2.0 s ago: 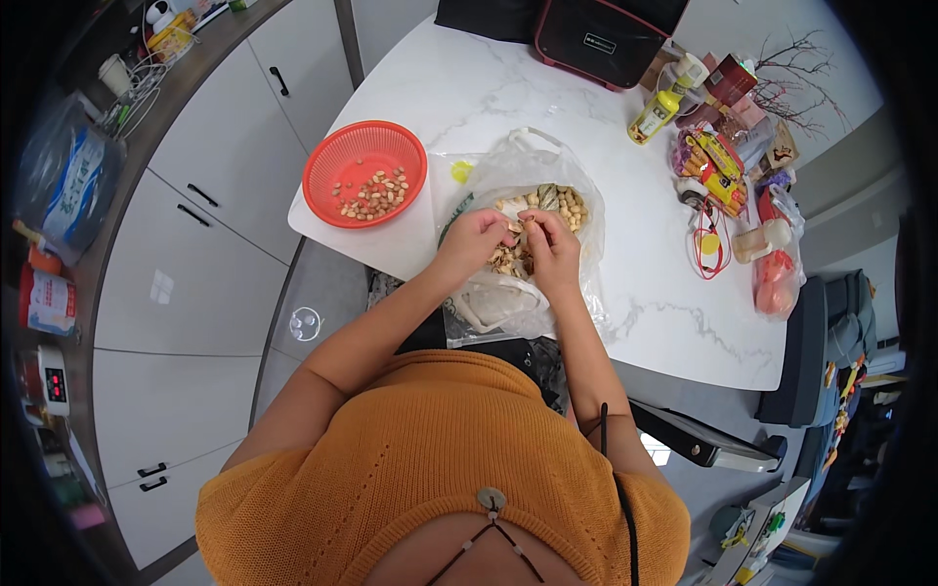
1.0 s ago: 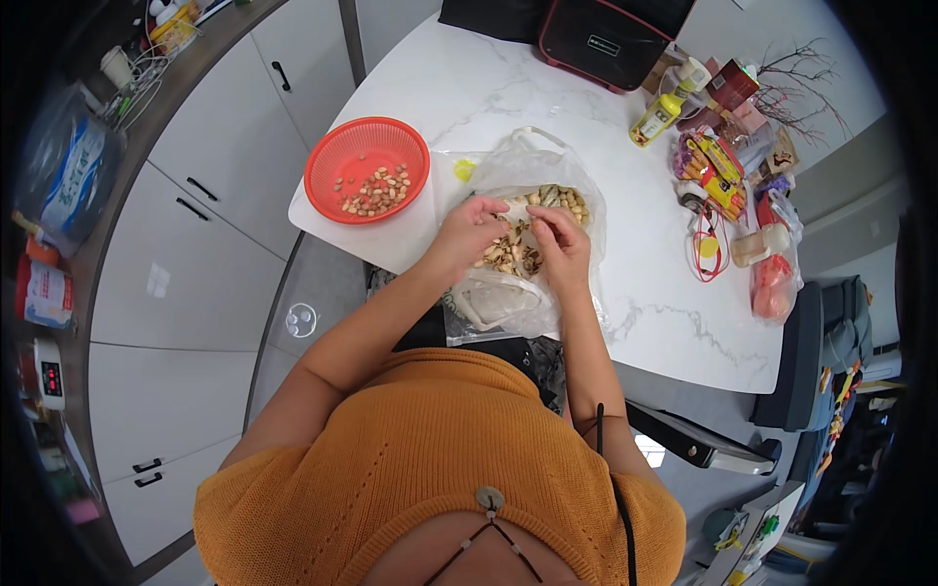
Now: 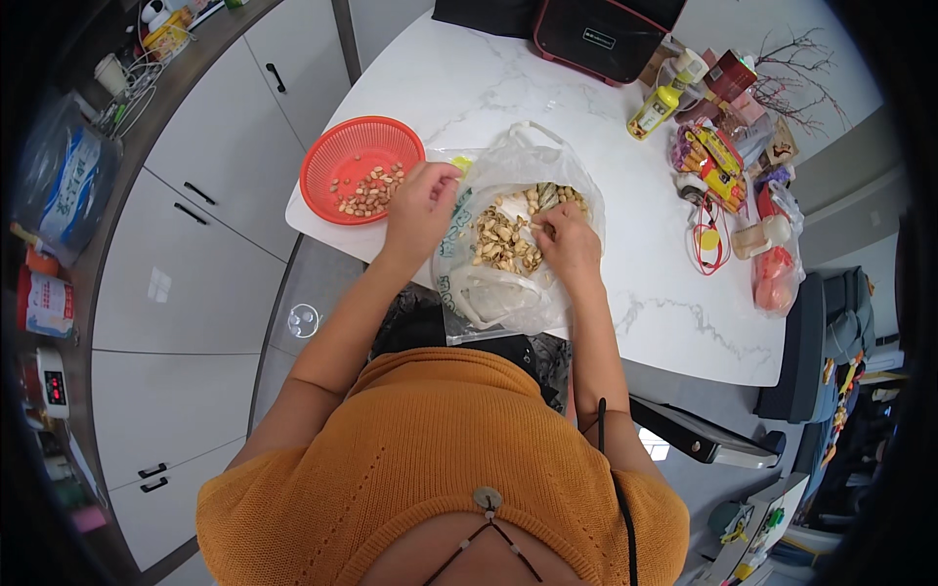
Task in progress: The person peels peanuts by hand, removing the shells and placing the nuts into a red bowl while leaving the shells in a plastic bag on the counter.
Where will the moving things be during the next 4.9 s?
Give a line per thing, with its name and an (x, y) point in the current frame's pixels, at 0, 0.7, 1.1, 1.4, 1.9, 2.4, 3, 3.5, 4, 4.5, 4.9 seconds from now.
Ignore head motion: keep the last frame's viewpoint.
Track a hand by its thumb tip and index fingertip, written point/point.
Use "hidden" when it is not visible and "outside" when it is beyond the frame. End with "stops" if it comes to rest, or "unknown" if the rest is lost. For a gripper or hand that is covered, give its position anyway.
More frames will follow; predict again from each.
left hand: (454, 185)/(456, 176) (515, 230)/(518, 218) (510, 227)/(511, 221) (508, 228)/(508, 223) (512, 221)/(512, 216) (511, 219)/(509, 217) (517, 219)/(514, 220) (516, 219)/(514, 219) (514, 222)/(516, 215) (513, 222)/(511, 219) (501, 219)/(502, 215)
right hand: (539, 232)/(542, 224) (528, 221)/(536, 217) (522, 227)/(519, 222) (518, 229)/(514, 229) (520, 224)/(516, 225) (520, 224)/(518, 227) (522, 223)/(519, 231) (522, 222)/(516, 238) (525, 222)/(520, 235) (520, 222)/(519, 232) (511, 219)/(513, 229)

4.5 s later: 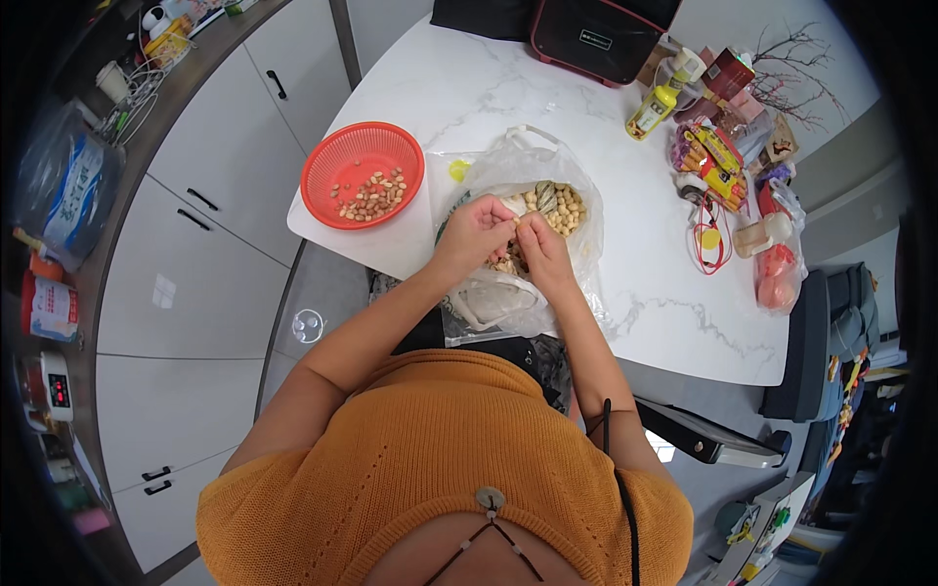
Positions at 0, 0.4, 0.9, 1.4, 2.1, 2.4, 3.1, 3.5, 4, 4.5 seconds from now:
peanut: (516, 218) (506, 218) (504, 213) (509, 214) (509, 217) (513, 216) (509, 221) (507, 220) (485, 205) hidden
left hand: (513, 225)/(510, 222) (500, 222)/(501, 218) (495, 219)/(500, 213) (498, 215)/(500, 217) (498, 216)/(498, 217) (496, 222)/(502, 209) (507, 227)/(504, 225) (492, 213)/(498, 212) (478, 204)/(490, 195) (475, 216)/(491, 211)
right hand: (519, 225)/(518, 234) (511, 222)/(512, 232) (514, 210)/(514, 224) (519, 214)/(515, 228) (514, 222)/(516, 211) (518, 221)/(523, 211) (512, 228)/(516, 222) (515, 224)/(520, 219) (518, 228)/(518, 220) (535, 212)/(528, 202)

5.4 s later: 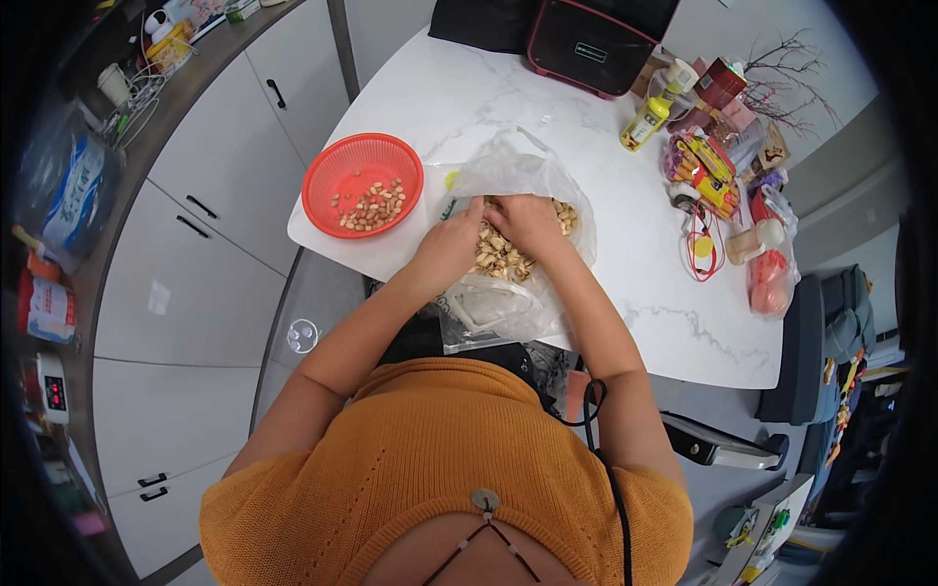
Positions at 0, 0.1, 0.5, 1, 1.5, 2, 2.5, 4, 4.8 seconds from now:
peanut: hidden hidden hidden hidden (502, 212) (506, 219) (506, 217) (491, 230) (496, 229)
left hand: (470, 230)/(476, 197) (470, 228)/(474, 197) (468, 227)/(471, 196) (464, 228)/(468, 194) (465, 230)/(470, 198) (389, 183)/(394, 161) (453, 209)/(457, 192) (490, 243)/(490, 243) (497, 236)/(496, 237)
right hand: (489, 210)/(493, 199) (483, 208)/(488, 197) (484, 209)/(486, 198) (476, 210)/(478, 196) (514, 223)/(507, 207) (515, 228)/(512, 212) (515, 223)/(510, 211) (495, 238)/(498, 235) (501, 234)/(502, 230)

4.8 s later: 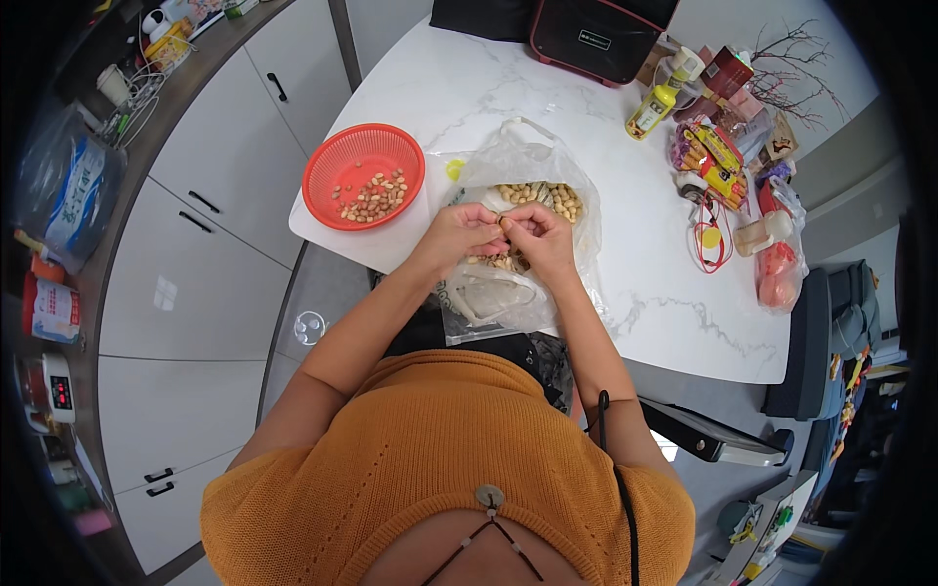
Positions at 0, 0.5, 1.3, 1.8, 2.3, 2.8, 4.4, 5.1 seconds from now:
left hand: (501, 226)/(499, 226) (498, 224)/(499, 224) (486, 209)/(498, 211) (480, 231)/(488, 218) (392, 167)/(393, 153) (472, 205)/(477, 193) (500, 218)/(499, 216) (504, 227)/(506, 213)
right hand: (505, 224)/(506, 219) (508, 221)/(508, 217) (513, 225)/(505, 213) (526, 221)/(519, 213) (528, 216)/(523, 205) (522, 222)/(525, 212) (514, 216)/(510, 217) (513, 219)/(509, 222)

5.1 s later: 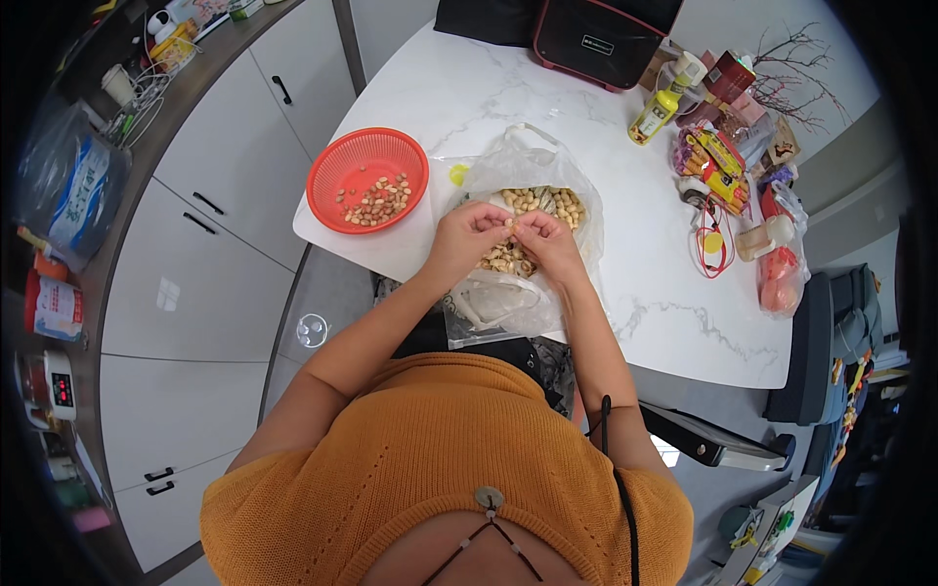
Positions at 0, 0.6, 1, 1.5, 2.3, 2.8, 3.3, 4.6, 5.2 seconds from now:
left hand: (506, 232)/(509, 218) (497, 228)/(501, 221) (501, 226)/(507, 220) (499, 222)/(503, 212) (498, 224)/(505, 216) (502, 233)/(500, 227) (501, 231)/(501, 233) (499, 231)/(501, 231) (492, 217)/(498, 221)

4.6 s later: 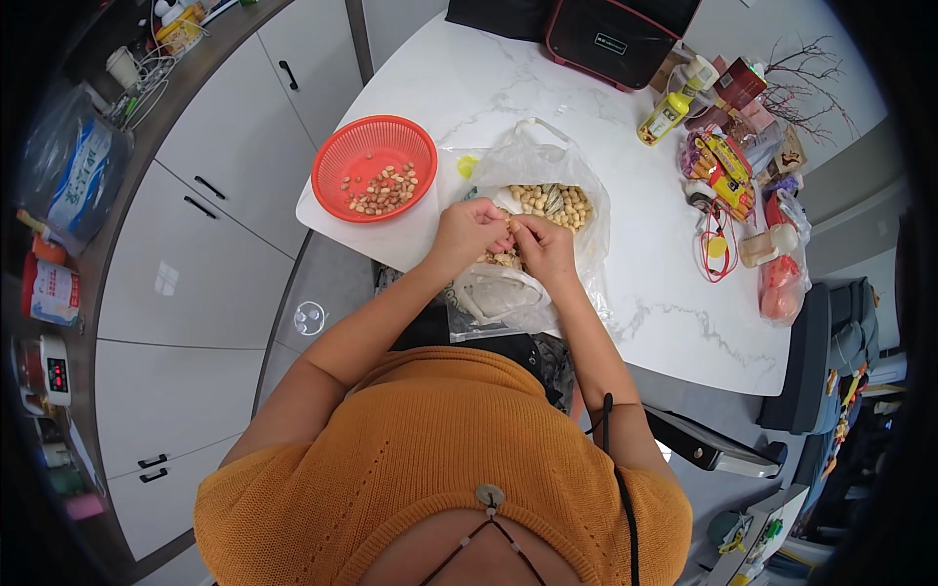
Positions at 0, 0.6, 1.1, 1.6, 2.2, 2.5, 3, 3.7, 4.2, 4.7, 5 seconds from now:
left hand: (505, 225)/(507, 225) (499, 210)/(505, 215) (507, 227)/(511, 224) (507, 228)/(508, 228) (501, 215)/(508, 221) (500, 214)/(507, 219) (476, 205)/(483, 202) (442, 172)/(448, 162) (494, 221)/(503, 214) (497, 223)/(505, 216) (510, 232)/(511, 219)
right hand: (514, 225)/(508, 222) (521, 222)/(520, 214) (517, 224)/(515, 216) (516, 227)/(516, 220) (515, 229)/(515, 219) (516, 228)/(515, 219) (539, 213)/(540, 204) (536, 201)/(537, 193) (535, 218)/(528, 212) stops

